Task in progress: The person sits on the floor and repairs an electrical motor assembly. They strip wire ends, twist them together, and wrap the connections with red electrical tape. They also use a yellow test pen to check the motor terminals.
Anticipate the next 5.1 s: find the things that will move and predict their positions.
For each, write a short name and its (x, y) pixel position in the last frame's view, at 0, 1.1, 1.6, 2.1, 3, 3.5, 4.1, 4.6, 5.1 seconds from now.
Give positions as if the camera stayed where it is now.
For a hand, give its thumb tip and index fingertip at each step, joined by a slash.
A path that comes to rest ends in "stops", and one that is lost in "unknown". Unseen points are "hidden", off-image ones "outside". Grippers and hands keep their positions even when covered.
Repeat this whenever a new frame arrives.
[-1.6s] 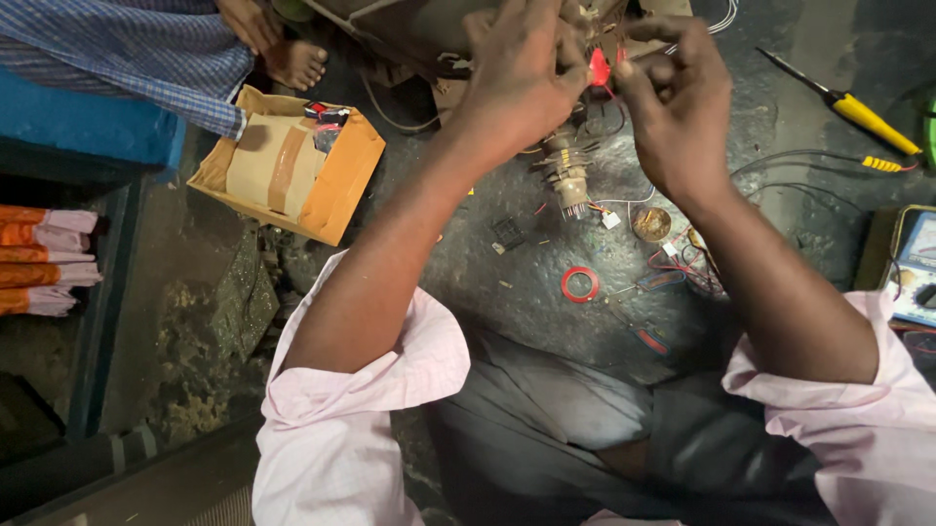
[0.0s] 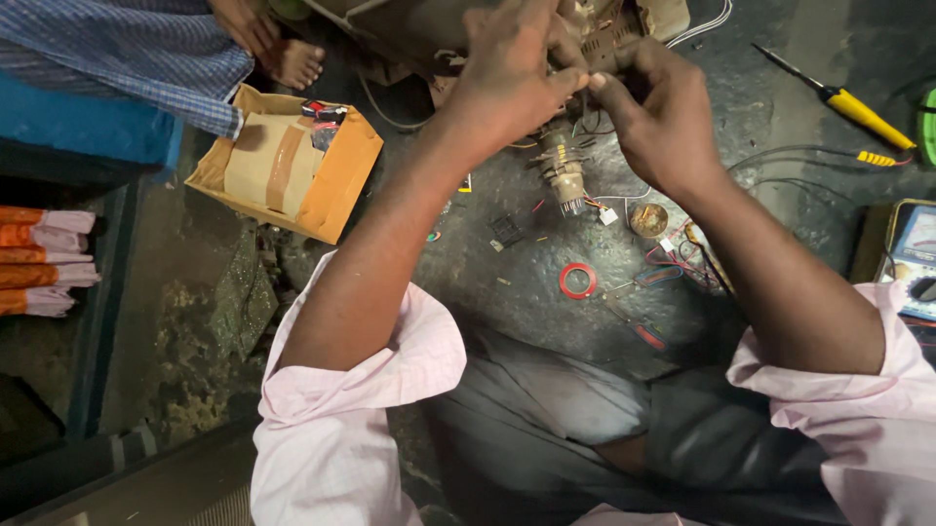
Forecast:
roll of red electrical tape: (578, 281) (578, 281) (583, 285) (604, 262) (581, 251) (530, 244) (573, 244) (585, 244) (496, 223)

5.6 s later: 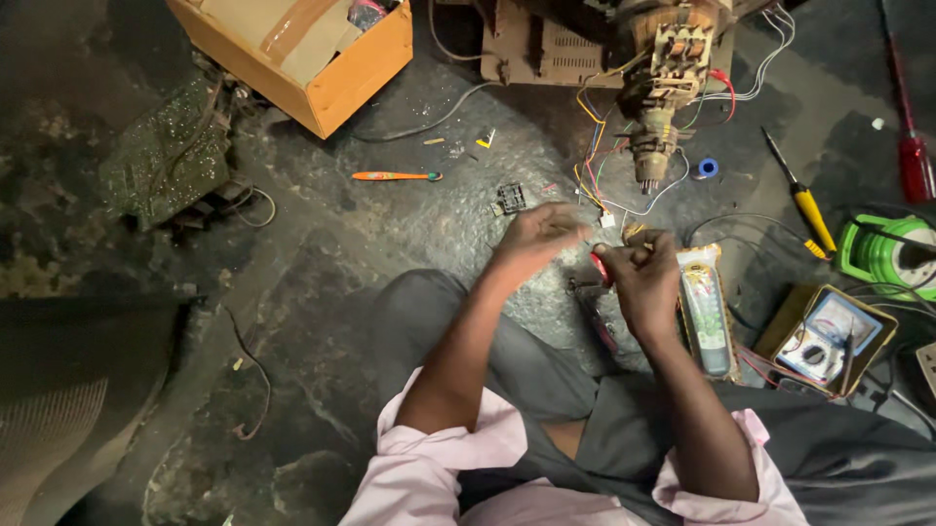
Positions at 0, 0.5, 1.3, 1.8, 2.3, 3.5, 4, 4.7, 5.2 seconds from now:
short strip of red tape: (600, 267) (614, 271) (628, 236) (708, 227) (742, 249) (649, 110) (631, 118) stops
yellow and blue wire bundle: (591, 105) (591, 105) (591, 105) (606, 112) (608, 91) (634, 90) (639, 93) stops
left hand: (583, 238)/(578, 217) (602, 261)/(610, 227) (613, 233)/(621, 195) (622, 140)/(612, 77) (605, 98)/(600, 57) (627, 95)/(635, 91) (623, 108)/(627, 110) (624, 120)/(624, 116) (623, 122)/(624, 111)
right hand: (602, 251)/(629, 243) (614, 250)/(639, 234) (623, 253)/(632, 237) (720, 235)/(720, 233) (754, 257)/(765, 263) (661, 108)/(681, 113) (648, 105)/(675, 112) stops

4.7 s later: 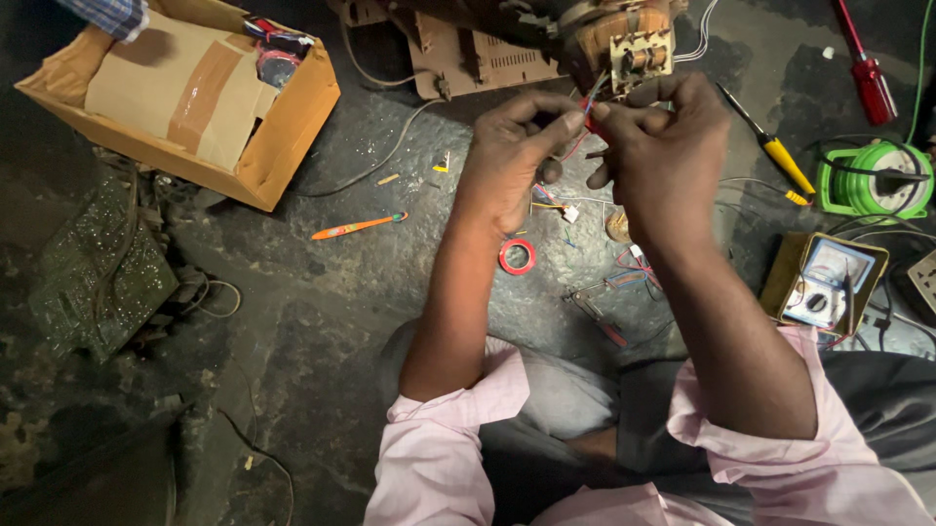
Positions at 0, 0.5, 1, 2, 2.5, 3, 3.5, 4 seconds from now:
short strip of red tape: (589, 115) (589, 114) (588, 120) (663, 201) (658, 206) (663, 202) (665, 199) (620, 126)
yellow and blue wire bundle: (591, 98) (590, 96) (588, 99) (566, 117) (567, 113) (580, 96) (580, 93) (584, 89)
left hand: (577, 121)/(575, 115) (576, 122)/(574, 111) (579, 120)/(570, 72) (578, 125)/(521, 47) (585, 125)/(558, 60) (570, 115)/(574, 82) (575, 106)/(574, 98) (577, 101)/(576, 93)
right hand: (601, 104)/(633, 102) (601, 105)/(633, 102) (597, 115)/(627, 109) (680, 208)/(711, 210) (675, 212)/(700, 215) (679, 210)/(705, 217) (682, 205)/(708, 214) (637, 130)/(666, 133)

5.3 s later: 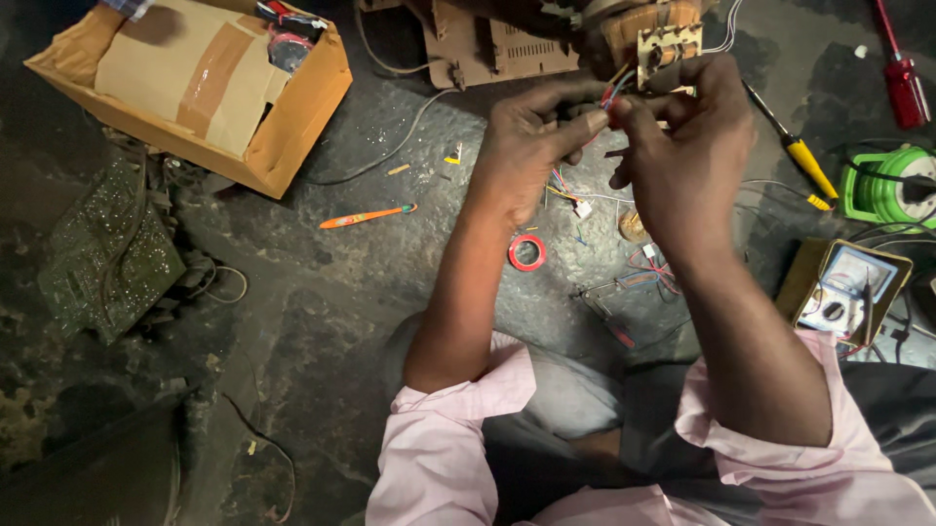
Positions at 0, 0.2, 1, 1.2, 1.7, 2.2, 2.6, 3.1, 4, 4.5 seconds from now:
short strip of red tape: (610, 99) (609, 106) (613, 83) (605, 70) (597, 61) (611, 100) (613, 105) (609, 104) (600, 75) hidden
yellow and blue wire bundle: (613, 89) (612, 91) (588, 99) (583, 97) (567, 104) (595, 93) (607, 90) (604, 90) (581, 102) (602, 95)
left hand: (598, 122)/(604, 93) (600, 115)/(606, 91) (602, 101)/(604, 83) (593, 96)/(593, 79) (585, 95)/(561, 64) (583, 106)/(586, 89) (590, 101)/(602, 107) (597, 104)/(605, 97) (595, 100)/(597, 101) (596, 101)/(595, 95)
right hand: (621, 100)/(656, 84) (621, 100)/(659, 83) (663, 82)/(685, 59) (623, 97)/(632, 66) (632, 116)/(620, 91) (636, 99)/(629, 61) (645, 127)/(650, 108) (646, 125)/(636, 105) (635, 113)/(629, 89) (633, 110)/(628, 75)

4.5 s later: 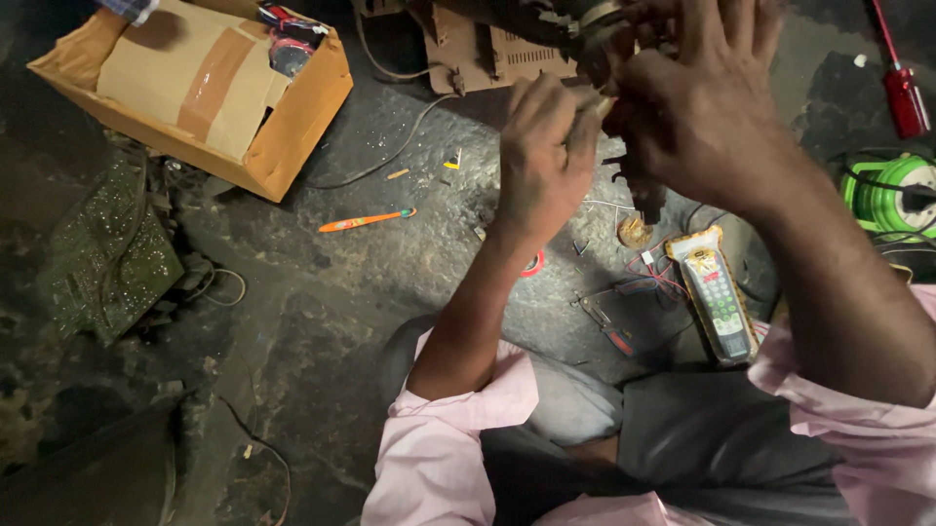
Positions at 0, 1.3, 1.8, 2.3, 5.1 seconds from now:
yellow and blue wire bundle: (601, 102) (597, 104) (583, 108) (595, 108) hidden
right hand: (632, 118)/(627, 83) (640, 122)/(632, 98) (636, 102)/(633, 65) (634, 118)/(627, 86) unknown

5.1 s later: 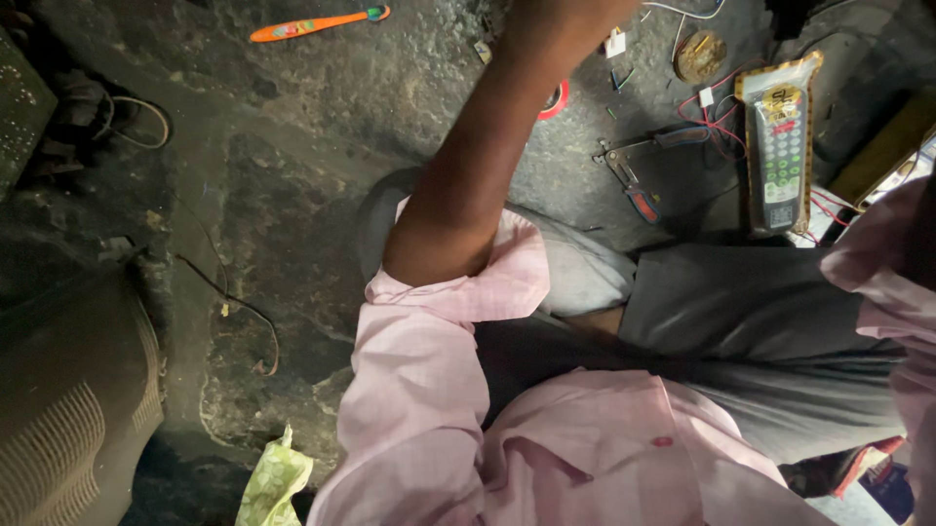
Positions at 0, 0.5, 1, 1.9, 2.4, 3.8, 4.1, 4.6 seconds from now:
roll of red electrical tape: (553, 99) (553, 99) (553, 99) (646, 96) (640, 107) (662, 65) (657, 61) (650, 67)

